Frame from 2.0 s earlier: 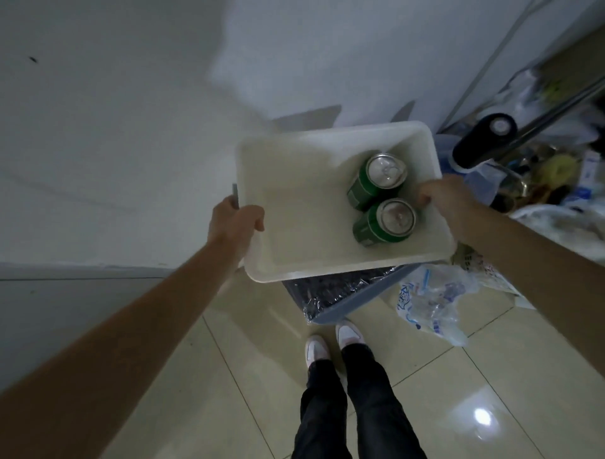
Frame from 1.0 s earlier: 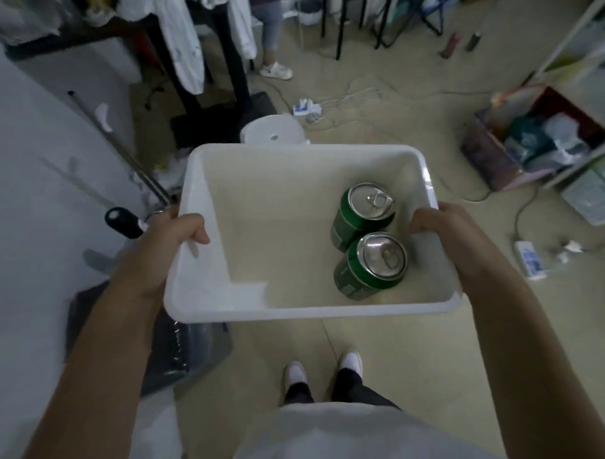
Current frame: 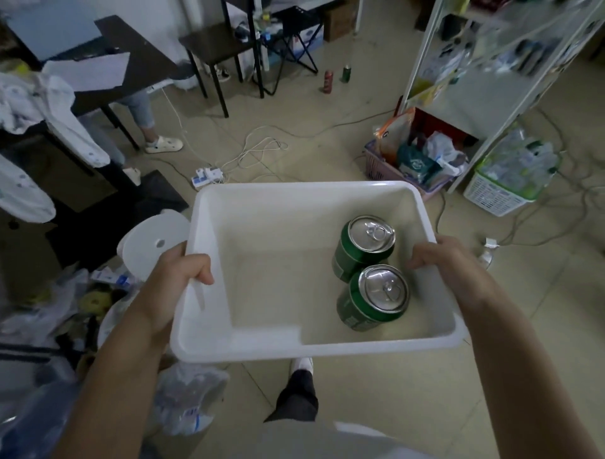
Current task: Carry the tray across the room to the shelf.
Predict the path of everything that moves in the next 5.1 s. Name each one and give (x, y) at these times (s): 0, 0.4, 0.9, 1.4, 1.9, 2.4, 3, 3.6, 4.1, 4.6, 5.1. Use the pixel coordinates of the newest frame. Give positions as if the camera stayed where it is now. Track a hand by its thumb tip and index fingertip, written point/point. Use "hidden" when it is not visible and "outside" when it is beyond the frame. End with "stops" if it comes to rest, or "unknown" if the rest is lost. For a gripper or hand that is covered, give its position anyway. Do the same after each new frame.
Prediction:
white plastic tray: (317, 272) (327, 108) (315, 3) outside outside outside outside outside outside outside outside
green soda can: (363, 247) (358, 94) outside outside outside outside outside outside outside outside outside
green soda can: (372, 297) (364, 135) (342, 25) outside outside outside outside outside outside outside outside
left hand: (206, 265)/(211, 259) (254, 120)/(262, 110) (261, 11)/(264, 0) outside outside outside outside outside outside outside outside
right hand: (407, 260)/(409, 268) (391, 114)/(388, 110) (359, 10)/(356, 4) outside outside outside outside outside outside outside outside

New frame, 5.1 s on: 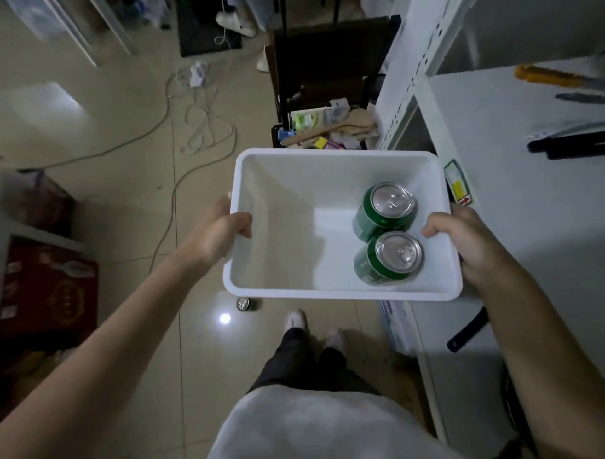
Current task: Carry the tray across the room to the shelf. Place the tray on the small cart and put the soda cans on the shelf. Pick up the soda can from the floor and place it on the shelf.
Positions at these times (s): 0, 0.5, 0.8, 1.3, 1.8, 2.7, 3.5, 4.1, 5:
white plastic tray: (340, 225) (329, 210) (339, 212) (337, 191) stops
green soda can: (384, 210) (351, 199) (355, 199) (354, 179) (355, 178) (335, 195) (463, 126) (544, 238) (587, 251)
green soda can: (389, 257) (354, 226) (359, 221) (358, 198) (357, 196) (358, 196) (555, 160) outside outside
left hand: (249, 229)/(255, 220) (279, 216)/(279, 209) (294, 219)/(293, 213) (298, 201)/(296, 197) (341, 186)/(348, 170) (334, 201)/(337, 181) (472, 116)/(517, 102) (577, 235)/outside (376, 170)/(403, 114)
right hand: (421, 232)/(409, 219) (374, 215)/(372, 208) (376, 214)/(373, 207) (370, 188)/(369, 185) (348, 197)/(360, 184) (352, 207)/(361, 191) (526, 173)/(550, 149) outside (438, 152)/(454, 92)

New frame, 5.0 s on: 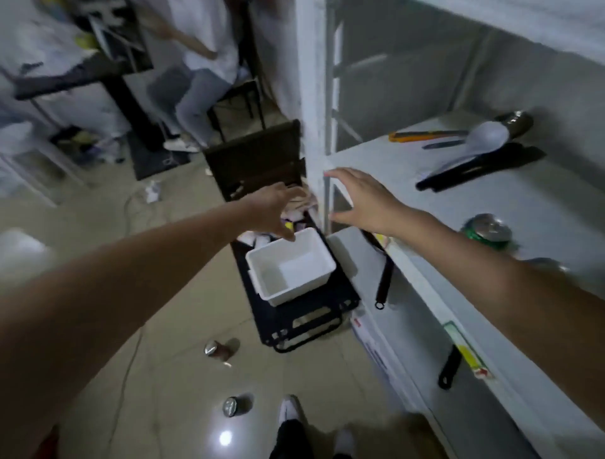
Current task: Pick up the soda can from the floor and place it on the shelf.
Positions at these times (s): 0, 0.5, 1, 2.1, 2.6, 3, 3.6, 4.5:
slim green soda can: (232, 406) (232, 406) (232, 406) (219, 396) (131, 367) (112, 240) (528, 353) (592, 357)
tall red soda can: (217, 351) (217, 351) (217, 351) (208, 353) (152, 308) (171, 210) outside outside
left hand: (293, 238)/(302, 192) (125, 348)/(121, 307) (195, 396)/(187, 371) (219, 405)/(215, 383) (130, 378)/(133, 340) (102, 253)/(133, 207) (502, 364)/(580, 333) (581, 362)/outside
right hand: (328, 214)/(325, 171) (144, 310)/(133, 281) (191, 356)/(183, 340) (203, 361)/(195, 344) (142, 317)/(128, 292) (150, 221)/(142, 169) outside outside

